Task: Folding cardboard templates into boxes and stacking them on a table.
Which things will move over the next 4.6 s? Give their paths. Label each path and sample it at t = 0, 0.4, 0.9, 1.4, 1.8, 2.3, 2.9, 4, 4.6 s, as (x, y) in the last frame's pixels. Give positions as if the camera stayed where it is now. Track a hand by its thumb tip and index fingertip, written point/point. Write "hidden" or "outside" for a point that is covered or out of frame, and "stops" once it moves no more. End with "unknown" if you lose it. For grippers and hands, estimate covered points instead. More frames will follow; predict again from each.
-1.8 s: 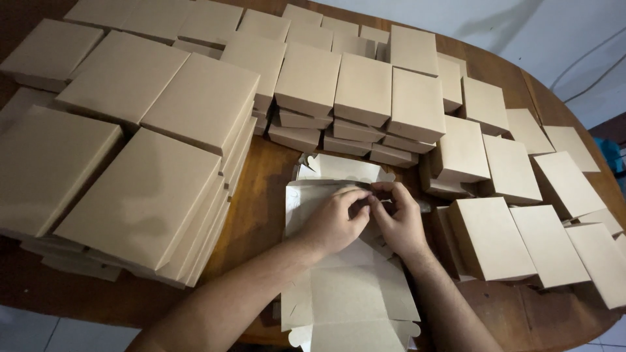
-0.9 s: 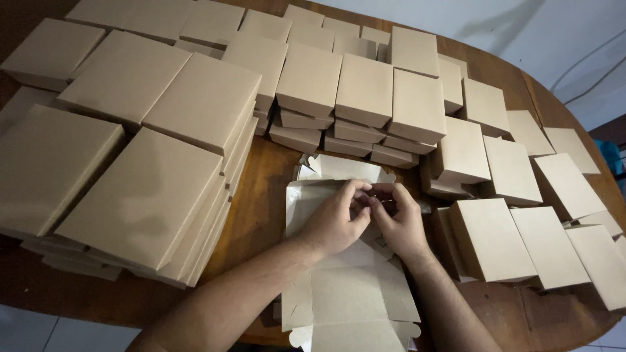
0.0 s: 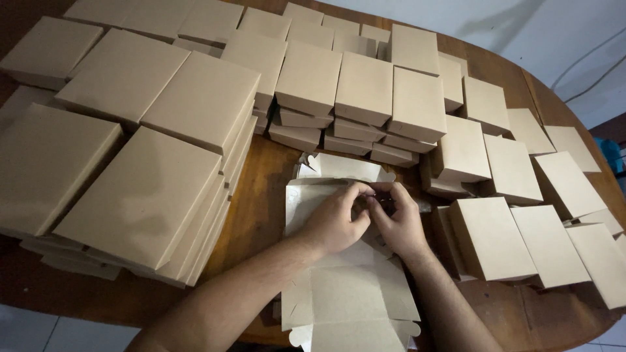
left hand: (366, 212)/(372, 193) (366, 215)/(372, 197) (365, 216)/(371, 197) (366, 218)/(373, 196) (366, 217)/(373, 196) (365, 215)/(371, 194) (370, 213)/(371, 191) (347, 182)/(354, 174) (375, 208)/(376, 206)
right hand: (370, 199)/(373, 188) (369, 200)/(372, 187) (371, 200)/(372, 188) (369, 200)/(372, 188) (369, 200)/(372, 187) (368, 202)/(371, 189) (371, 199)/(374, 191) (387, 195)/(394, 174) (395, 206)/(401, 195)

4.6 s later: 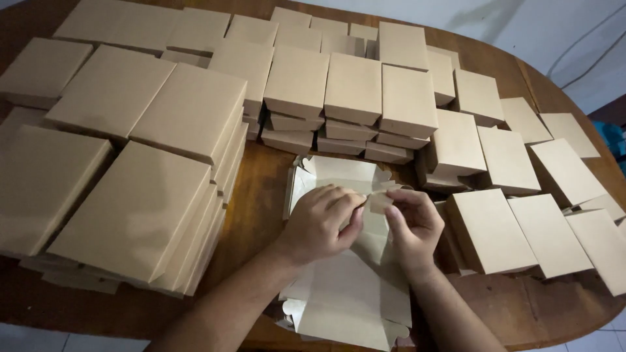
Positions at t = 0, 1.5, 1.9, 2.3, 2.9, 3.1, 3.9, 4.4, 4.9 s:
brown cardboard box template: (350, 264) (344, 262) (344, 263) (344, 264) (346, 265) (344, 235) (353, 226) (346, 197) (354, 186)
left hand: (367, 209)/(367, 206) (360, 196)/(363, 195) (365, 202)/(365, 199) (366, 204)/(368, 202) (363, 204)/(365, 187) (320, 167)/(320, 156) (307, 168)/(306, 179) (290, 162)/(291, 158) (301, 164)/(297, 158)
right hand: (388, 205)/(394, 193) (376, 198)/(372, 198) (379, 202)/(374, 201) (373, 204)/(371, 204) (365, 201)/(359, 205) (386, 191)/(412, 191) (386, 204)/(395, 193) (401, 220)/(411, 163) (366, 256)/(362, 216)

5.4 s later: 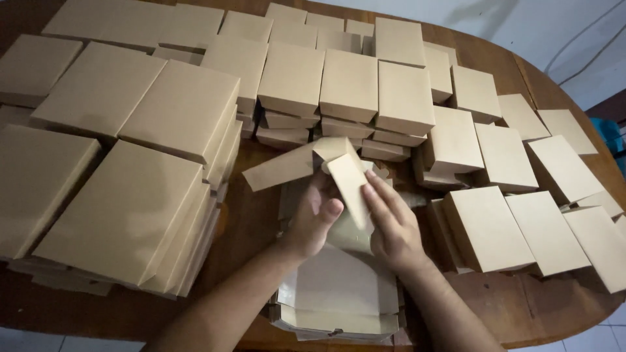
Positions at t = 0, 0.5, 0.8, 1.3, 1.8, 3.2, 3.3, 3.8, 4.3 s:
brown cardboard box template: (323, 176) (316, 173) (320, 167) (326, 165) (325, 169) (376, 154) (360, 159) (346, 168) (341, 173)
left hand: (350, 202)/(350, 163) (341, 170)/(338, 171) (350, 184)/(345, 192) (351, 191)/(345, 196) (355, 197)/(351, 199) (361, 204)/(375, 190) (362, 205)/(372, 183) (354, 203)/(367, 178) (357, 194)/(358, 190)
right hand: (381, 209)/(362, 184) (366, 233)/(358, 201) (353, 222)/(366, 202) (369, 204)/(373, 202) (362, 212)/(372, 200) (375, 203)/(394, 189) (376, 200)/(388, 186) (376, 199)/(366, 197) (366, 202)/(369, 193)

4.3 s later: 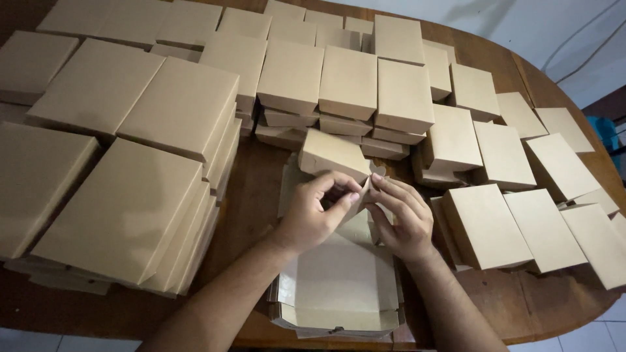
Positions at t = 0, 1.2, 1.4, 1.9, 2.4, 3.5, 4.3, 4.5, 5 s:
brown cardboard box template: (340, 171) (364, 165) (359, 171) (374, 142) (364, 148) (344, 165) (331, 170) (332, 173) (334, 178)
left hand: (357, 192)/(358, 188) (355, 201)/(364, 198) (327, 195)/(341, 183) (342, 181)/(331, 143) (375, 214)/(301, 141) (367, 223)/(382, 222) (360, 197)/(363, 191) (357, 193)/(362, 195) (362, 198)/(364, 196)
right hand: (366, 200)/(369, 191) (377, 241)/(434, 156) (375, 216)/(433, 155) (365, 197)/(430, 157) (360, 210)/(375, 200) (359, 215)/(361, 206) (377, 199)/(370, 201) (379, 203)/(371, 201) (363, 210)/(376, 180)

